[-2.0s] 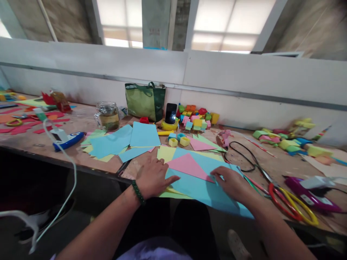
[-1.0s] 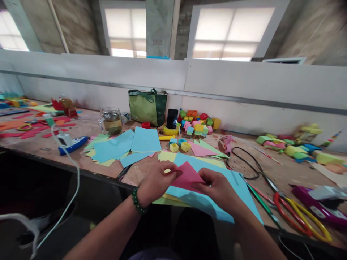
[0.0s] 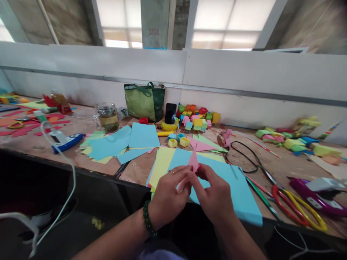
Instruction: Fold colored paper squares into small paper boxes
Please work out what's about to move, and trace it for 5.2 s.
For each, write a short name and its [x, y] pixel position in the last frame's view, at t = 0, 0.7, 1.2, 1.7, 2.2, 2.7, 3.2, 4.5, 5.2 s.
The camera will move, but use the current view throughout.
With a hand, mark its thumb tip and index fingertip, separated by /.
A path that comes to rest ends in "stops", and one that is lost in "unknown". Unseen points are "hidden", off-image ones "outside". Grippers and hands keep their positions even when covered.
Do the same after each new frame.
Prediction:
pink paper square: [194, 160] [188, 173] [191, 186] [191, 183] [187, 169] [187, 170] [187, 171] [181, 175] [185, 175]
left hand: [191, 180]/[196, 169] [175, 171]/[167, 151] [177, 190]/[181, 177] [181, 194]/[182, 182] [170, 170]/[164, 173] [170, 180]/[182, 177] [175, 181]/[172, 166] [166, 180]/[167, 178] [168, 167]/[164, 173]
right hand: [191, 175]/[191, 170] [209, 168]/[213, 163] [210, 193]/[199, 180] [208, 194]/[200, 183] [204, 173]/[206, 165] [209, 184]/[198, 181] [209, 177]/[207, 168] [200, 186]/[196, 181] [197, 177]/[201, 184]

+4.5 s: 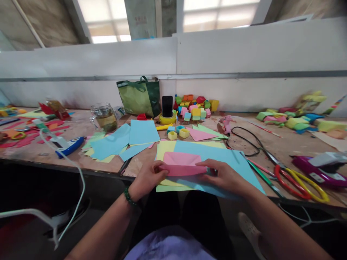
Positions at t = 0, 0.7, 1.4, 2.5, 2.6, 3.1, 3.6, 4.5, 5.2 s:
pink paper square: [183, 165] [186, 165] [186, 166] [187, 172] [189, 168] [194, 166] [195, 170] [194, 174] [198, 178]
left hand: [168, 172]/[169, 170] [169, 160]/[166, 165] [176, 166]/[169, 158] [176, 165]/[176, 160] [177, 163]/[177, 157] [176, 159]/[175, 160] [177, 159]/[175, 162] [173, 161]/[168, 164] [174, 161]/[169, 165]
right hand: [202, 174]/[197, 170] [199, 166]/[203, 172] [194, 165]/[205, 160] [198, 164]/[205, 154] [200, 162]/[204, 153] [208, 166]/[211, 165] [213, 168]/[215, 170] [218, 170]/[215, 172] [222, 171]/[223, 169]

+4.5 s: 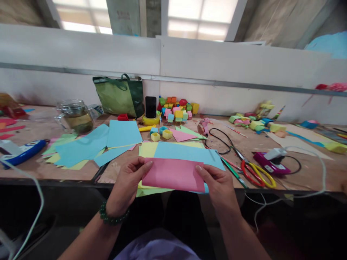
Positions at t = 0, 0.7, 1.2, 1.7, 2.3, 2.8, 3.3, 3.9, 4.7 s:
pink paper square: [173, 174] [177, 177] [173, 179] [173, 178] [175, 179] [170, 175] [169, 176] [170, 170] [170, 164]
left hand: [153, 162]/[148, 166] [153, 162]/[149, 167] [151, 164]/[146, 168] [151, 164]/[147, 167] [153, 166]/[148, 171] [149, 163]/[145, 170] [148, 164]/[143, 166] [152, 158]/[146, 163] [156, 158]/[161, 156]
right hand: [195, 168]/[192, 170] [199, 169]/[200, 167] [197, 170]/[196, 170] [196, 169]/[193, 171] [192, 167]/[194, 168] [193, 166]/[193, 167] [194, 166]/[192, 169] [193, 160]/[192, 165] [182, 158]/[184, 163]

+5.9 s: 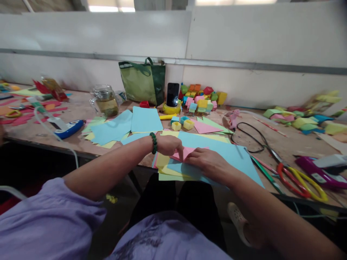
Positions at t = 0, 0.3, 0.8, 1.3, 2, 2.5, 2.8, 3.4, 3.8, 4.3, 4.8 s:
pink paper square: [187, 153] [187, 154] [192, 156] [192, 155] [189, 154] [190, 153] [189, 155] [189, 154] [186, 155] [190, 156] [186, 162]
left hand: [170, 150]/[182, 160] [170, 151]/[182, 160] [169, 150]/[182, 160] [170, 150]/[182, 160] [173, 167]/[175, 166] [192, 178]/[187, 164] [181, 175]/[176, 164] [187, 178]/[183, 166] [179, 173]/[172, 167] [179, 168]/[176, 153] [180, 171]/[187, 166]
right hand: [194, 163]/[184, 164] [192, 164]/[190, 169] [210, 170]/[209, 176] [211, 168]/[196, 165] [205, 169]/[193, 165] [202, 169]/[189, 163] [215, 174]/[201, 171] [203, 171]/[194, 171] [197, 154]/[194, 150] [190, 152]/[195, 154] [197, 163]/[192, 163]

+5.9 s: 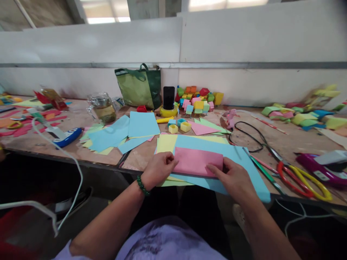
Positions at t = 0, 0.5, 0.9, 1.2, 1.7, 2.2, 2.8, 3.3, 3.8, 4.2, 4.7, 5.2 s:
pink paper square: [198, 162] [197, 167] [197, 171] [197, 172] [193, 165] [195, 165] [195, 169] [189, 166] stops
left hand: [178, 160]/[173, 167] [175, 167]/[174, 166] [174, 169]/[174, 172] [175, 169]/[174, 169] [179, 154]/[175, 162] [177, 155]/[174, 147] [174, 152]/[170, 157] [171, 153]/[167, 156] [171, 152]/[167, 157] stops
right hand: [208, 164]/[214, 167] [204, 166]/[209, 162] [206, 171]/[209, 165] [206, 171]/[209, 170] [205, 170]/[214, 173] [209, 160]/[210, 164] [212, 161]/[213, 161] [212, 163]/[212, 163] [214, 163]/[215, 160] [214, 162]/[217, 159] [215, 162]/[216, 159] [213, 160]/[214, 159]

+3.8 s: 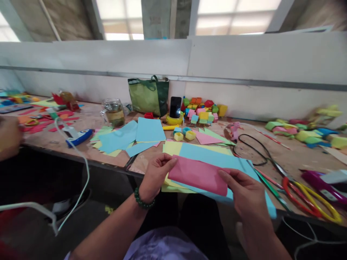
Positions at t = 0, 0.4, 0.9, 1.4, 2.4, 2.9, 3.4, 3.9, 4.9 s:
pink paper square: [198, 175] [197, 176] [197, 175] [197, 174] [196, 173] [193, 168] [193, 169] [191, 168] [198, 170]
left hand: [179, 159]/[174, 163] [178, 158]/[173, 164] [178, 159]/[172, 165] [177, 158]/[173, 164] [175, 157]/[172, 163] [179, 157]/[179, 155] [178, 162]/[194, 170] [174, 162]/[190, 174] [174, 166]/[194, 176]
right hand: [219, 172]/[220, 170] [219, 172]/[221, 169] [220, 171]/[220, 169] [218, 169]/[219, 169] [217, 166]/[216, 168] [206, 164]/[208, 168] [205, 166]/[195, 166] [206, 175]/[191, 176] [214, 188]/[207, 190]

